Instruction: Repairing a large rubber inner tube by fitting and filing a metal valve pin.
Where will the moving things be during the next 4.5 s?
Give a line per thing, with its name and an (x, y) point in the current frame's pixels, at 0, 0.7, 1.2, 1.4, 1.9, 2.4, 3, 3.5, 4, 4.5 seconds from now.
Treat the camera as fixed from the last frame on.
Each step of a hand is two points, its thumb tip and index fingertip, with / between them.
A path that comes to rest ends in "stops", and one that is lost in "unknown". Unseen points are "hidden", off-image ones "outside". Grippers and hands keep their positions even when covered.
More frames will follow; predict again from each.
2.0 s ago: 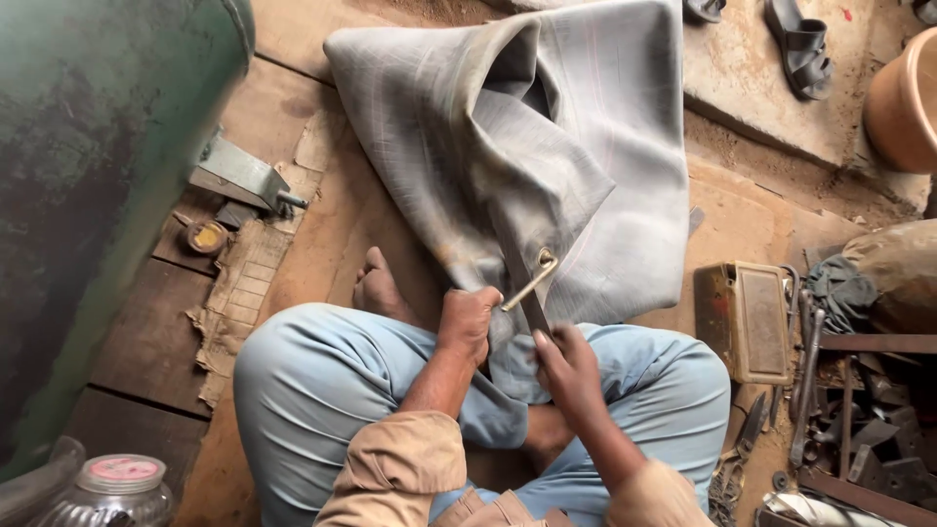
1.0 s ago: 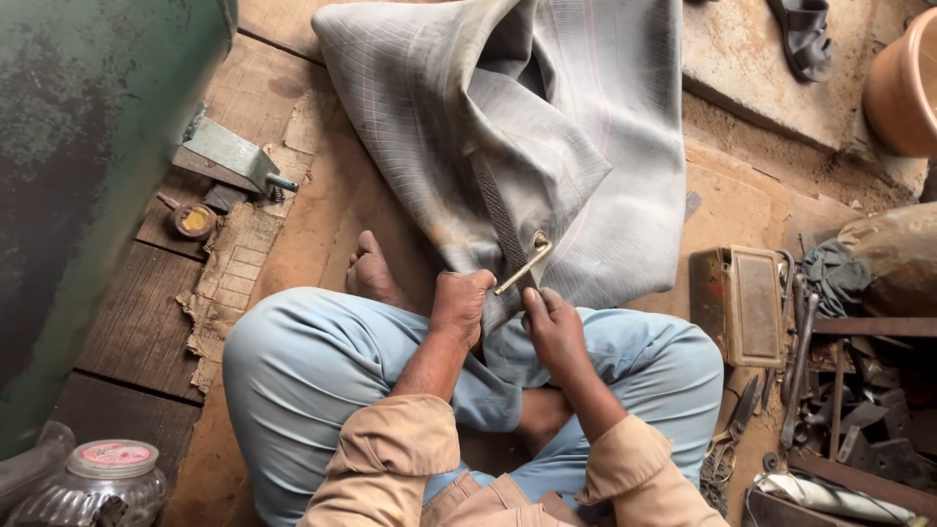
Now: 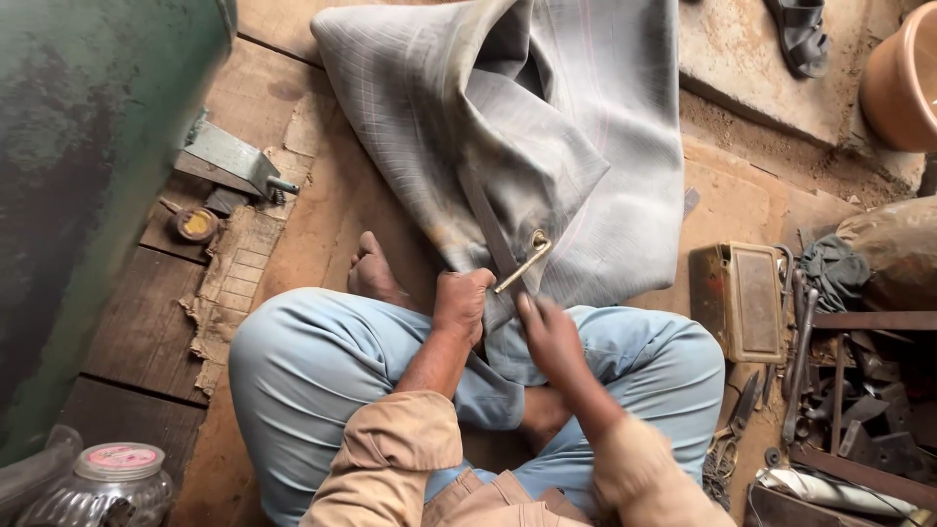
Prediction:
flat metal file: (493, 237) (508, 226) (499, 208) (526, 292) (519, 268) (511, 234) (522, 264) (509, 226) (508, 215) (503, 227)
right hand: (523, 297)/(525, 316) (539, 292)/(539, 297) (528, 270)/(528, 287) (553, 355)/(556, 372) (554, 334)/(559, 361) (535, 294)/(537, 315) (553, 323)/(554, 340) (540, 290)/(542, 306) (532, 278)/(527, 280) (529, 288)/(529, 304)

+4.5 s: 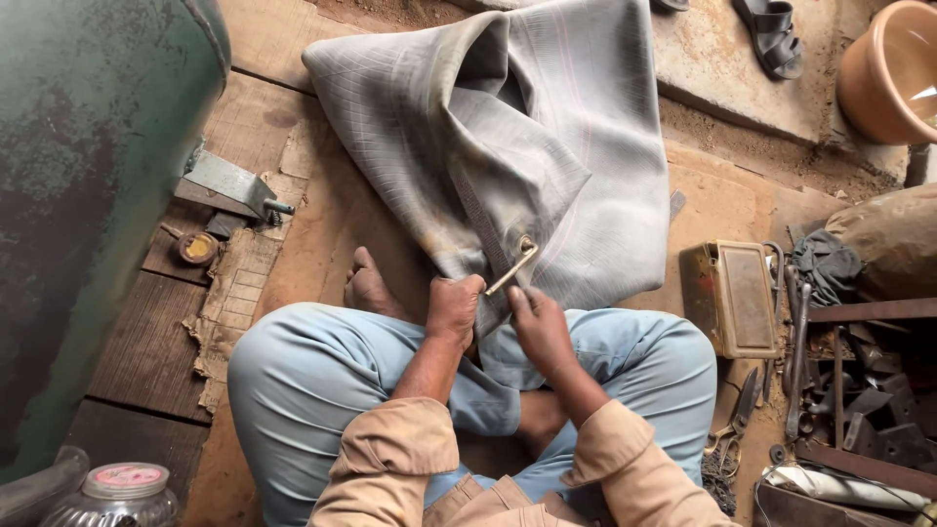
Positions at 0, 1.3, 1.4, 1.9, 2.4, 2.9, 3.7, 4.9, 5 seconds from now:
flat metal file: (488, 234) (517, 277) (524, 298) (520, 293) (515, 249) (526, 291) (498, 269) (487, 227) (486, 214)
right hand: (516, 290)/(518, 307) (548, 333)/(549, 360) (555, 359)/(551, 380) (549, 351)/(554, 376) (543, 306)/(540, 328) (562, 349)/(561, 372) (530, 329)/(535, 344) (518, 282)/(523, 298) (520, 278)/(523, 293)

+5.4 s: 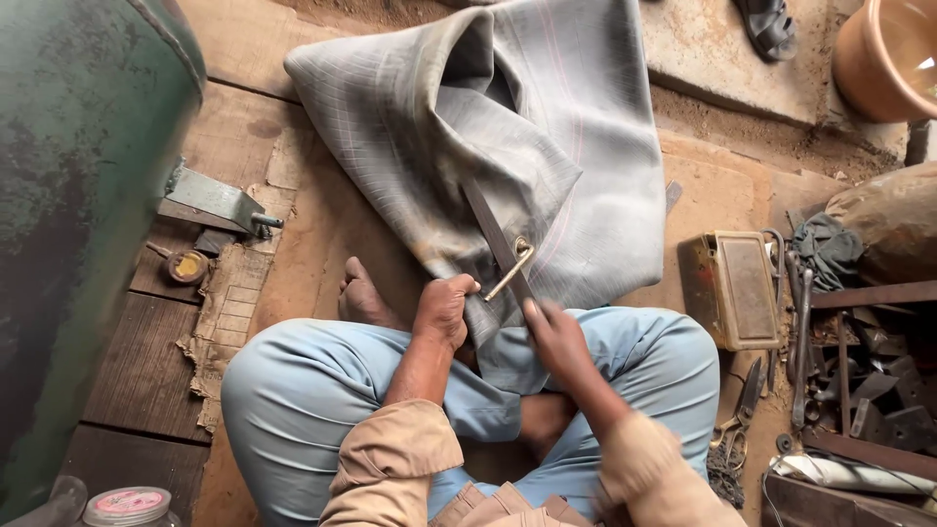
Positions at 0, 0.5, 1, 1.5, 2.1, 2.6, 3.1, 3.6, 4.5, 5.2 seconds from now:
flat metal file: (499, 247) (511, 279) (522, 289) (523, 292) (525, 288) (523, 282) (508, 268) (490, 239) (485, 271) (474, 243)
right hand: (529, 305)/(532, 325) (542, 336)/(545, 355) (557, 349)/(561, 373) (559, 349)/(558, 370) (565, 344)/(565, 369) (563, 337)/(567, 367) (546, 323)/(552, 348) (527, 292)/(534, 315) (520, 330)/(526, 343) (507, 299)/(509, 319)

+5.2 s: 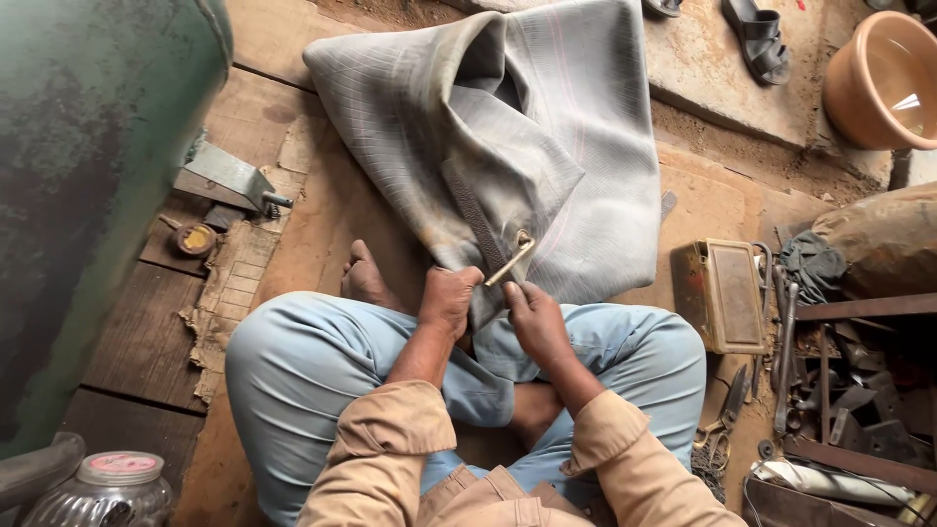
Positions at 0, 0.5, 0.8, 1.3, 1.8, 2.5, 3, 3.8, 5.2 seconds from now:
flat metal file: (479, 228) (480, 235) (515, 294) (510, 271) (498, 245) (522, 301) (507, 274) (507, 282) (514, 312)
left hand: (479, 276)/(479, 270) (480, 279)/(476, 281) (480, 277)/(479, 277) (482, 280)/(479, 283) (483, 282)/(482, 285) (483, 284)/(479, 287) (488, 291)/(489, 289) (488, 289)/(487, 289) (468, 290)/(461, 287)
right hand: (508, 284)/(509, 304) (511, 288)/(517, 306) (547, 350)/(552, 366) (544, 333)/(547, 334) (531, 297)/(534, 307) (560, 352)/(565, 374) (545, 326)/(559, 352) (543, 338)/(552, 356) (550, 360)/(560, 379)

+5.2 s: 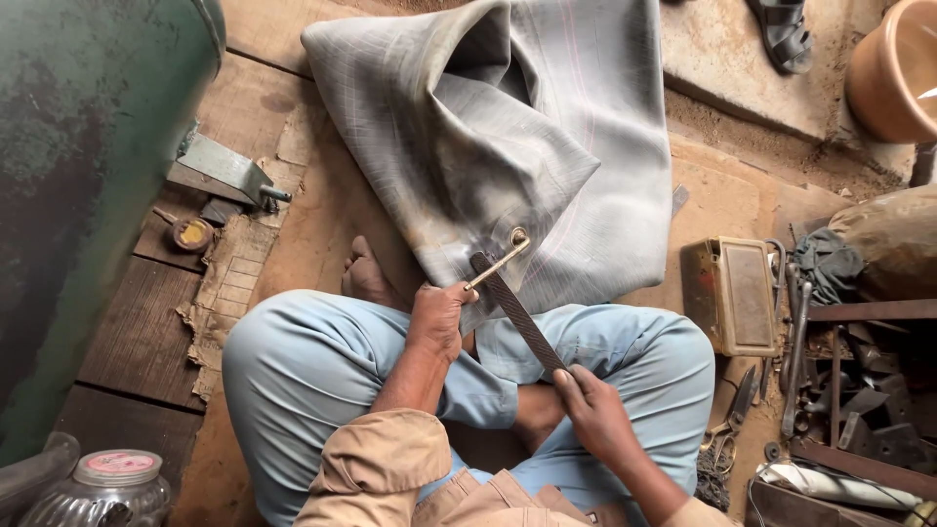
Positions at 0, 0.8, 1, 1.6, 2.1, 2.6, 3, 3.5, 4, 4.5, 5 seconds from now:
flat metal file: (520, 316) (472, 249) (504, 276) (506, 285) (486, 242) (527, 288) (484, 244) (493, 272) (549, 333) (550, 274) (559, 284)
left hand: (472, 293)/(466, 290) (480, 292)/(466, 285) (475, 292)/(464, 294) (473, 292)/(468, 304) (479, 297)/(476, 299) (485, 299)/(484, 297) (482, 298)/(481, 296) (484, 300)/(483, 294) (483, 298)/(481, 293) (452, 253)/(430, 262) (410, 210)/(412, 226)
right hand: (556, 368)/(565, 386) (513, 303)/(525, 318) (547, 327)/(559, 345) (553, 336)/(566, 355) (528, 291)/(533, 308) (560, 347)/(555, 371) (518, 303)/(524, 321) (530, 332)/(539, 348) (586, 391)/(584, 417) (542, 348)/(545, 364) (548, 347)/(546, 364)

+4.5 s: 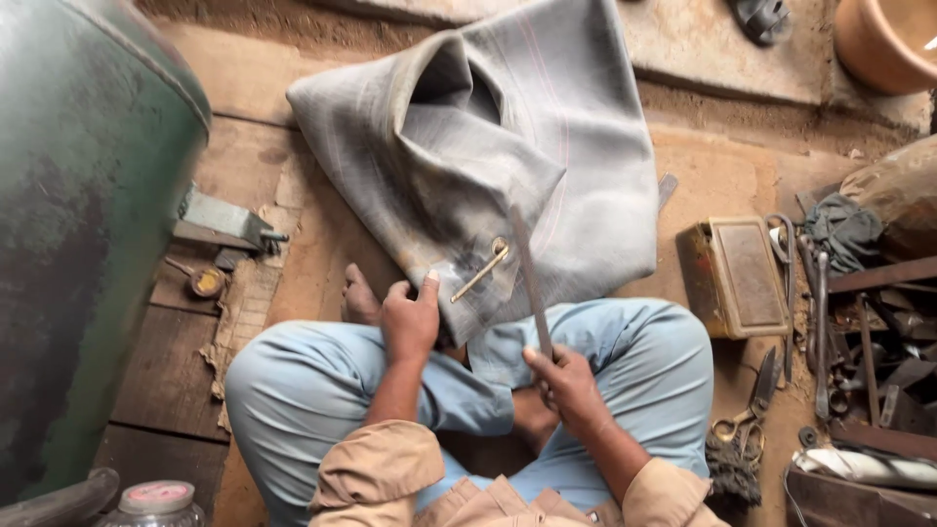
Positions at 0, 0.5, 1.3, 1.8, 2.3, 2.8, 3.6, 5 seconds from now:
flat metal file: (530, 281) (542, 290) (543, 290) (548, 274) (530, 277) (514, 317) (478, 248) (498, 289)
left hand: (435, 273)/(419, 284) (397, 239)/(403, 253) (373, 228)/(398, 226) (406, 278)/(412, 294) (462, 290)/(462, 271) (458, 286)/(457, 281) stops
right hand: (530, 352)/(536, 368) (538, 351)/(540, 368) (541, 349)/(537, 370) (545, 338)/(543, 361) (549, 335)/(539, 362) (547, 377)/(540, 397) (500, 307)/(502, 275) (523, 350)/(520, 317)

